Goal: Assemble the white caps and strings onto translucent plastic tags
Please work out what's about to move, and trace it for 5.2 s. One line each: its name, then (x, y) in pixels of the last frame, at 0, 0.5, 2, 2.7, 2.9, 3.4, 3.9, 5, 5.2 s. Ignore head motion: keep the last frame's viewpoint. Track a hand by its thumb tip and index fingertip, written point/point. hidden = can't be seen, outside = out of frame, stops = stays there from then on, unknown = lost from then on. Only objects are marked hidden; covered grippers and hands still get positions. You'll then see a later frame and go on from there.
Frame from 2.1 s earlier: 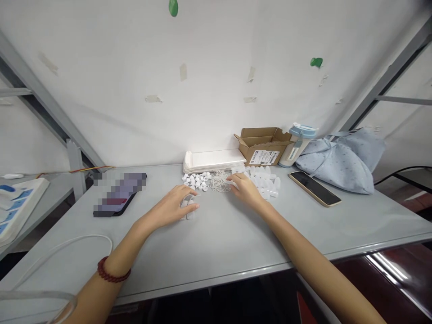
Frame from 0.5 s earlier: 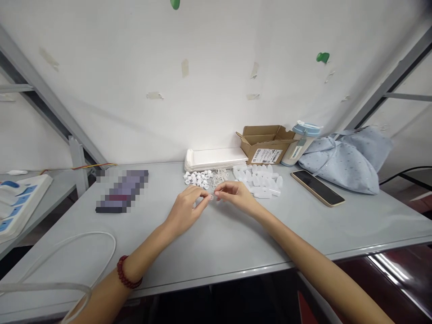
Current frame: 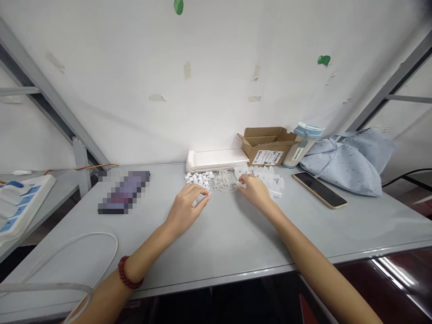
translucent plastic tag: (240, 184) (236, 188) (213, 202) (214, 200) (214, 199) (215, 198) (214, 199) (212, 199) (214, 194)
right hand: (240, 187)/(239, 182) (238, 193)/(238, 188) (211, 208)/(210, 201) (213, 205)/(212, 199) (213, 203)/(212, 199) (212, 203)/(212, 198) (213, 204)/(210, 197) (214, 203)/(210, 196) (214, 201)/(213, 194)

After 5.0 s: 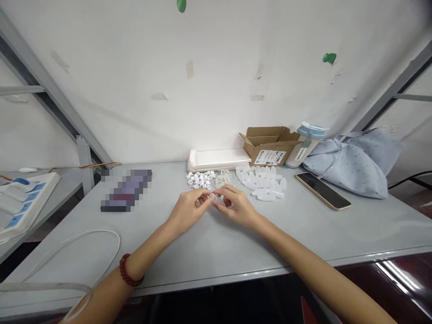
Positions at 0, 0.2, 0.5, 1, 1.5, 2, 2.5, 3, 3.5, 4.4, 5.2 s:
translucent plastic tag: (213, 198) (215, 193) (216, 195) (210, 200) (204, 207) (204, 207) (204, 208) (201, 212) stops
thin white string loop: hidden hidden hidden hidden hidden hidden hidden (228, 192) (233, 181) (212, 196) (213, 191)
left hand: (213, 198)/(215, 198) (210, 198)/(213, 190) (213, 202)/(219, 191) (210, 206)/(217, 193) (204, 214)/(206, 199) (200, 215)/(208, 200) (200, 216)/(207, 202) (211, 204)/(213, 195) (210, 201)/(214, 194) (211, 197)/(215, 198) (209, 194)/(212, 195)
right hand: (215, 202)/(211, 195) (215, 200)/(214, 194) (214, 199)/(215, 194) (209, 205)/(209, 197) (210, 215)/(206, 208) (211, 216)/(205, 210) (210, 216)/(205, 210) (233, 198)/(230, 193) (234, 179)/(236, 182) (214, 201)/(213, 196) (267, 192)/(259, 191)

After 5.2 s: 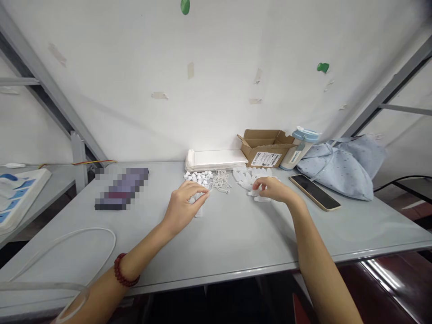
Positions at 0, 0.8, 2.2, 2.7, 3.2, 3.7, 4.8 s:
translucent plastic tag: (254, 193) (217, 201) (215, 196) (213, 199) (211, 205) (207, 208) (205, 208)
left hand: (207, 194)/(210, 195) (209, 195)/(210, 196) (211, 200)/(216, 191) (217, 209)/(218, 193) (213, 210)/(217, 196) (207, 214)/(213, 201) (204, 214)/(211, 198)
right hand: (262, 192)/(255, 192) (219, 207)/(215, 200) (218, 200)/(215, 190) (216, 201)/(217, 193) (213, 203)/(214, 198) (214, 210)/(211, 209) (212, 211)/(209, 209)

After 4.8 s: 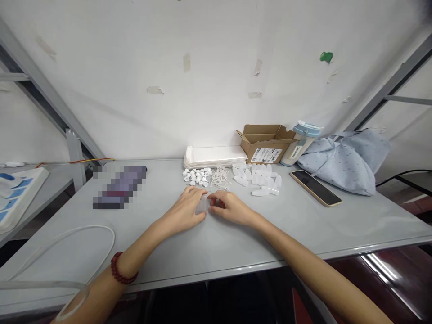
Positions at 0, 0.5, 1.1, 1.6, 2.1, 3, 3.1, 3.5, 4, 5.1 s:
translucent plastic tag: hidden hidden hidden hidden hidden hidden hidden (242, 180) (239, 179) (213, 194)
thin white string loop: hidden hidden (224, 186) (232, 177) (232, 179) (210, 193) (211, 191) (206, 186) stops
left hand: (203, 211)/(211, 195) (210, 210)/(209, 193) (208, 196)/(208, 191) (207, 196)/(209, 192) (206, 196)/(208, 193) (209, 199)/(217, 189) (207, 195)/(214, 186) (204, 189)/(205, 189) (205, 189)/(205, 183) (207, 189)/(204, 182)
right hand: (211, 208)/(209, 206) (218, 197)/(215, 193) (229, 188)/(226, 190) (236, 175)/(236, 180) (235, 172)/(234, 177) (216, 195)/(210, 192) (217, 193)/(212, 188) (243, 185)/(240, 182) (233, 179)/(231, 173) (215, 198)/(211, 188)

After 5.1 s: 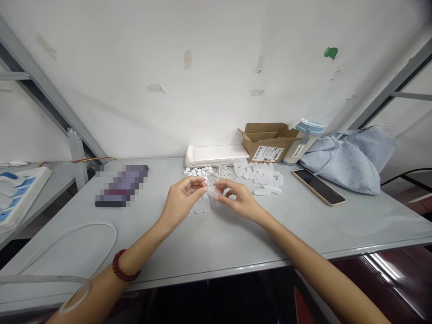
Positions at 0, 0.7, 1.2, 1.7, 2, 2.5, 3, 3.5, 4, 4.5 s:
translucent plastic tag: (214, 193) (213, 193) (214, 191) (213, 194) (214, 195) (213, 200) (212, 202) (212, 203) hidden hidden
left hand: (208, 188)/(205, 181) (209, 192)/(208, 181) (205, 191)/(206, 180) (215, 202)/(218, 188) (217, 204)/(219, 189) (213, 208)/(217, 188) (209, 210)/(217, 191) stops
right hand: (216, 197)/(212, 187) (216, 198)/(212, 187) (215, 196)/(213, 187) (215, 195)/(215, 189) (214, 195)/(216, 191) (219, 194)/(214, 197) (218, 197)/(213, 200) (218, 197)/(212, 200) (230, 188)/(220, 181) (224, 191)/(218, 185)

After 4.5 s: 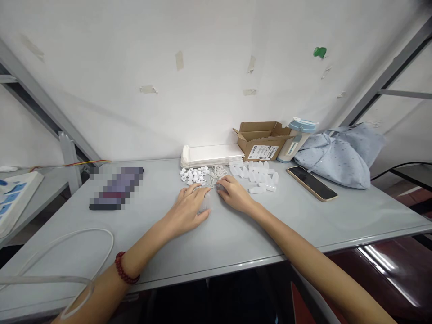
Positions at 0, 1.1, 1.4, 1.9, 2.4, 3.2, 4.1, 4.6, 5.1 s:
translucent plastic tag: (257, 190) hidden hidden hidden (252, 190) (221, 194) (213, 199) stops
thin white string loop: (217, 184) (222, 180) (216, 196) (213, 191) (215, 193) (210, 192) (211, 196) hidden hidden
left hand: (208, 209)/(212, 192) (210, 203)/(210, 184) (213, 205)/(216, 195) (214, 202)/(215, 193) (211, 197)/(213, 203) (208, 192)/(208, 196) (213, 198)/(214, 198) (212, 197)/(213, 198) (214, 204)/(217, 190)
right hand: (220, 191)/(214, 185) (228, 177)/(226, 176) (219, 194)/(216, 194) (233, 180)/(232, 180) (234, 181)/(232, 181) (222, 200)/(219, 194) (215, 204)/(212, 197) (214, 202)/(212, 197) (214, 197)/(214, 193)

